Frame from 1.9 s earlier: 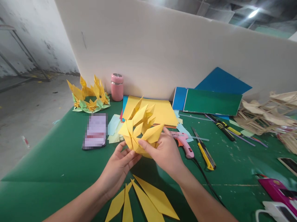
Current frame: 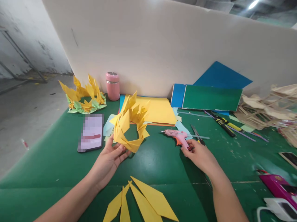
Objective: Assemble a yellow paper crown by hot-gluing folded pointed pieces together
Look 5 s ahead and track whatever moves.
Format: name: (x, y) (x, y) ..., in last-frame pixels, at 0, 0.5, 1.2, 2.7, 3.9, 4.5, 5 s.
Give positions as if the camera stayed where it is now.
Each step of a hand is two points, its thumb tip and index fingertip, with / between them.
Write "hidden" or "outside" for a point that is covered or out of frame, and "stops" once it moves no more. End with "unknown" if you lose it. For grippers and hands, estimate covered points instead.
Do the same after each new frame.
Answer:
yellow paper crown: (131, 126) (142, 126) (143, 125) (140, 122) stops
pink hot glue gun: (179, 137) (192, 131) (184, 136) (183, 137) (174, 142) (168, 147) (165, 148)
small folded yellow paper point: (125, 208) (125, 208) (125, 208) (139, 221) (127, 137) (123, 143) (126, 142)
large folded yellow paper point: (146, 207) (146, 207) (146, 207) (151, 217) (150, 169) stops
large folded yellow paper point: (156, 199) (156, 199) (156, 199) (164, 206) (152, 155) stops
left hand: (126, 144)/(119, 129) (133, 141)/(132, 130) (133, 144)/(130, 143) (137, 218)/outside (142, 148)/(137, 144) (130, 140)/(127, 137) (128, 139)/(129, 144)
right hand: (182, 148)/(182, 145) (189, 144)/(193, 137) (181, 152)/(179, 147) (177, 145)/(173, 148) (169, 152)/(167, 160) (165, 157)/(159, 158) (163, 156)/(158, 159)

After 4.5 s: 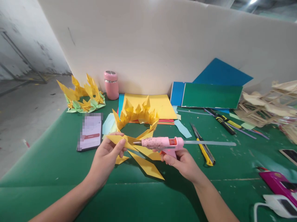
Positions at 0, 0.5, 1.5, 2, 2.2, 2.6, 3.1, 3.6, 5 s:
pink hot glue gun: (165, 146) (163, 146) (166, 144) (167, 143) (167, 143) (173, 137) (181, 133) (179, 137) (182, 146)
small folded yellow paper point: (122, 142) (124, 141) (123, 139) (122, 138) (121, 138) (121, 138) (116, 141) (118, 144) (131, 151)
left hand: (128, 138)/(125, 136) (125, 137)/(127, 143) (124, 134)/(125, 141) (122, 134)/(123, 139) (121, 133)/(123, 137) (119, 133)/(122, 134) (116, 131)/(120, 137) (121, 134)/(123, 138) (114, 137)/(116, 134)
right hand: (162, 155)/(157, 157) (161, 154)/(156, 158) (163, 154)/(154, 148) (163, 153)/(156, 147) (163, 152)/(156, 149) (171, 148)/(166, 145) (180, 136)/(180, 141) (180, 139)/(184, 146) (128, 137)/(132, 143)

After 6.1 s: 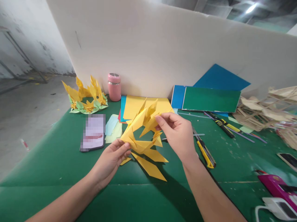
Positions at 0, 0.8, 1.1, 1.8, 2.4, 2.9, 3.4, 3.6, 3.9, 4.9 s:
small folded yellow paper point: (151, 123) (142, 130) (141, 132) (140, 133) stops
left hand: (133, 143)/(131, 141) (134, 146)/(131, 143) (135, 147)/(131, 145) (134, 146)/(131, 145) (134, 145)/(131, 144) (134, 145)/(132, 144) (134, 146)/(132, 145) (134, 145)/(133, 144) (134, 145)/(134, 143) (133, 146)/(130, 154)
right hand: (156, 117)/(156, 120) (144, 125)/(144, 129) (143, 126)/(143, 131) (142, 128)/(141, 133) (136, 144)/(138, 132) (137, 144)/(137, 132) stops

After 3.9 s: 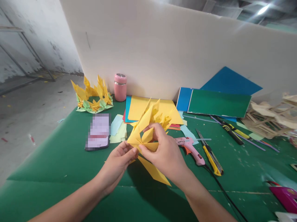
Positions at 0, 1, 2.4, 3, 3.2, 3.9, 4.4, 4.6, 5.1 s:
yellow paper crown: (147, 128) (147, 128) (146, 126) (151, 121) (150, 125) stops
pink hot glue gun: (190, 146) (190, 146) (190, 146) (185, 144) (189, 144) (193, 144) (197, 141) (192, 144) (179, 148)
small folded yellow paper point: (148, 136) (146, 136) (137, 127) hidden hidden hidden hidden hidden hidden
large folded yellow paper point: (156, 173) (156, 173) (156, 173) (156, 173) (156, 173) (149, 183) (146, 175) stops
large folded yellow paper point: (161, 158) (161, 158) (161, 158) (161, 158) (161, 158) (155, 171) (148, 152) (142, 150) (143, 148)
left hand: (140, 147)/(139, 144) (139, 147)/(135, 155) (134, 140)/(131, 139) (134, 139)/(134, 132) (133, 145)/(131, 144) (145, 164)/(150, 168) (145, 157)/(148, 159) (147, 149)/(141, 144) (145, 147)/(141, 149)
right hand: (143, 145)/(144, 134) (142, 147)/(142, 135) (189, 132)/(188, 135) (191, 153)/(187, 148) (194, 154)/(189, 149) (194, 159)/(188, 146) (191, 151)/(189, 153) (185, 153)/(182, 154) (181, 154)/(175, 163)

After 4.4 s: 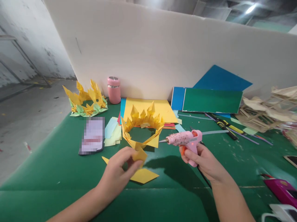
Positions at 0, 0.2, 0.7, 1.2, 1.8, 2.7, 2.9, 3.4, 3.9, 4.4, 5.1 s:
pink hot glue gun: (187, 140) (182, 143) (170, 148) (168, 146) (170, 146) (171, 146) (173, 145) (178, 142) (182, 156) stops
large folded yellow paper point: (138, 154) (132, 152) (133, 151) (131, 149) (127, 146) (124, 144) (123, 143) (125, 148) (129, 156) (130, 149) (142, 134)
left hand: (137, 159)/(141, 161) (138, 151)/(134, 146) (137, 149)/(133, 151) (136, 148)/(132, 151) (131, 144)/(126, 146) (127, 142)/(123, 142) (127, 140)/(123, 141) (125, 141)/(126, 145) (132, 150)/(131, 155) (126, 147)/(129, 148) (131, 148)/(128, 142)
right hand: (182, 150)/(182, 153) (176, 153)/(174, 154) (172, 153)/(168, 163) (170, 150)/(171, 163) (172, 150)/(173, 160) (174, 149)/(177, 160) (174, 149)/(173, 154) (177, 146)/(181, 142) (175, 137)/(171, 139) (133, 153)/(136, 153) (142, 138)/(147, 140)

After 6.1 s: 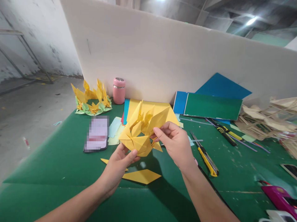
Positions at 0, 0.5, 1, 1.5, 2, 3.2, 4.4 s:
large folded yellow paper point: (158, 121) (153, 123) (151, 125) (150, 125) (149, 126) stops
left hand: (139, 147)/(136, 136) (138, 147)/(135, 137) (136, 145)/(133, 138) (138, 148)/(133, 142) (138, 147)/(133, 141) (137, 147)/(130, 143) (139, 147)/(135, 141)
right hand: (153, 127)/(158, 133) (149, 130)/(154, 136) (146, 132)/(151, 137) (146, 133)/(149, 137) (145, 134)/(148, 137) (145, 134)/(148, 138) (140, 142)/(143, 138)

